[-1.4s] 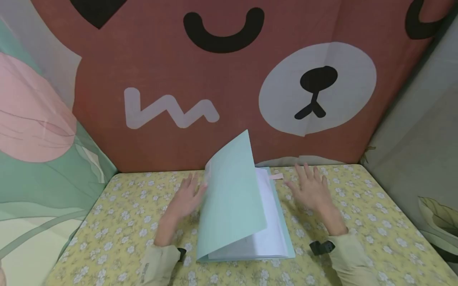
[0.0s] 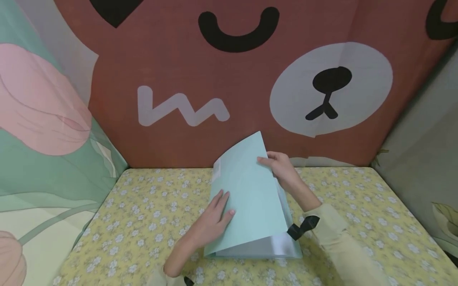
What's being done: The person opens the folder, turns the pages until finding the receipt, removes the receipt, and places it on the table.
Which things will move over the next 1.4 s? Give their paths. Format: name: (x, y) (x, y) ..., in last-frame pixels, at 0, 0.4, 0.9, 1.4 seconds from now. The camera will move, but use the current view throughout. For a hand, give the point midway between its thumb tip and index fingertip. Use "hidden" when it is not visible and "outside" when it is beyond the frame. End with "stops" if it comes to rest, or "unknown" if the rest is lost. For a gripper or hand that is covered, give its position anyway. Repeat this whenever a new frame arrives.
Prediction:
mint green folder: (249, 203) (241, 200) (231, 199) (212, 201)
left hand: (233, 200) (236, 203) (239, 209) (204, 206)
right hand: (259, 158) (247, 151) (231, 147) (217, 150)

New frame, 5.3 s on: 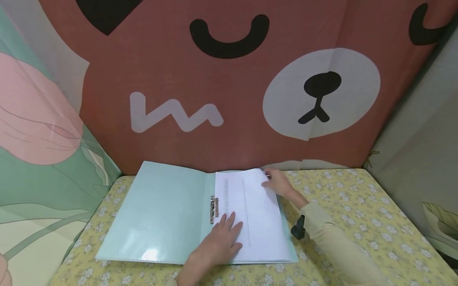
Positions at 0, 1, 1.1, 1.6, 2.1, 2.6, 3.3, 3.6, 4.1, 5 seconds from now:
white sheet with sideways print: (250, 214) (250, 214) (251, 214) (249, 211) (237, 208) (222, 207) (206, 209) (198, 208) (191, 209) (192, 214)
left hand: (244, 234) (244, 231) (243, 231) (248, 224) (244, 204) (223, 192) (196, 201) (182, 202) (166, 209) (181, 216)
right hand: (264, 177) (271, 174) (269, 174) (259, 167) (245, 161) (231, 157) (225, 157) (236, 160) (253, 168) (271, 179)

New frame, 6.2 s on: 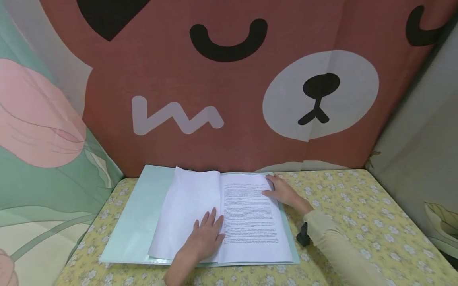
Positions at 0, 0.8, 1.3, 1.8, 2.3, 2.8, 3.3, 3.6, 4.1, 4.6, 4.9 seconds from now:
white sheet with dense text: (252, 217) (252, 215) (253, 214) (252, 214) (253, 213) (252, 211) (248, 210) (242, 208) (229, 208) (211, 213) (206, 215)
right hand: (267, 183) (271, 176) (271, 176) (268, 178) (271, 179) (268, 175) (261, 169) (254, 165) (236, 164) (215, 169) (205, 175)

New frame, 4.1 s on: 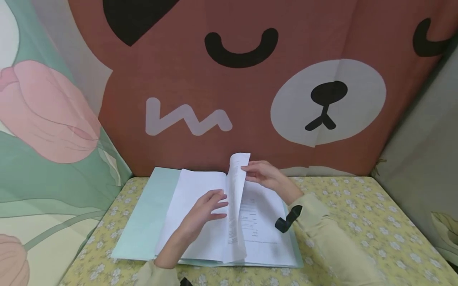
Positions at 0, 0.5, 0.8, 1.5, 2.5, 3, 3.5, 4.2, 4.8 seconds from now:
white sheet with dense text: (235, 209) (218, 213) (212, 215) (198, 216) stops
left hand: (227, 193) (211, 193) (208, 201) (179, 207) (215, 217) (235, 226) unknown
right hand: (243, 166) (222, 170) (213, 175) (217, 174) (271, 181) (272, 187) stops

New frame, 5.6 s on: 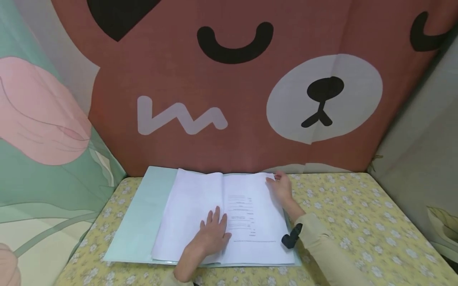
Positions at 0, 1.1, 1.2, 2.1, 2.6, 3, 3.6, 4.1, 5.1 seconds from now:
white sheet with short text lines: (255, 218) (255, 217) (255, 217) (254, 216) (252, 214) (249, 212) (239, 210) (230, 209) (205, 210)
right hand: (274, 176) (276, 179) (276, 180) (273, 175) (267, 171) (262, 168) (243, 160) (228, 160) (228, 160)

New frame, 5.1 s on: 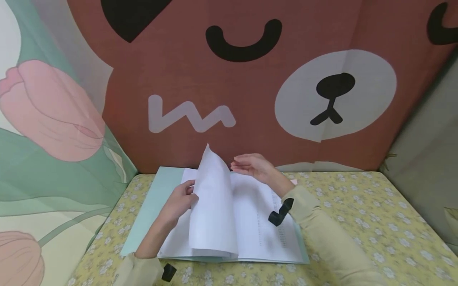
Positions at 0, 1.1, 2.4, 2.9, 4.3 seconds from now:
white sheet with short text lines: (213, 207) (204, 213) stops
left hand: (199, 189) (182, 203) (236, 220) (236, 219) unknown
right hand: (236, 158) (268, 176) (275, 185) stops

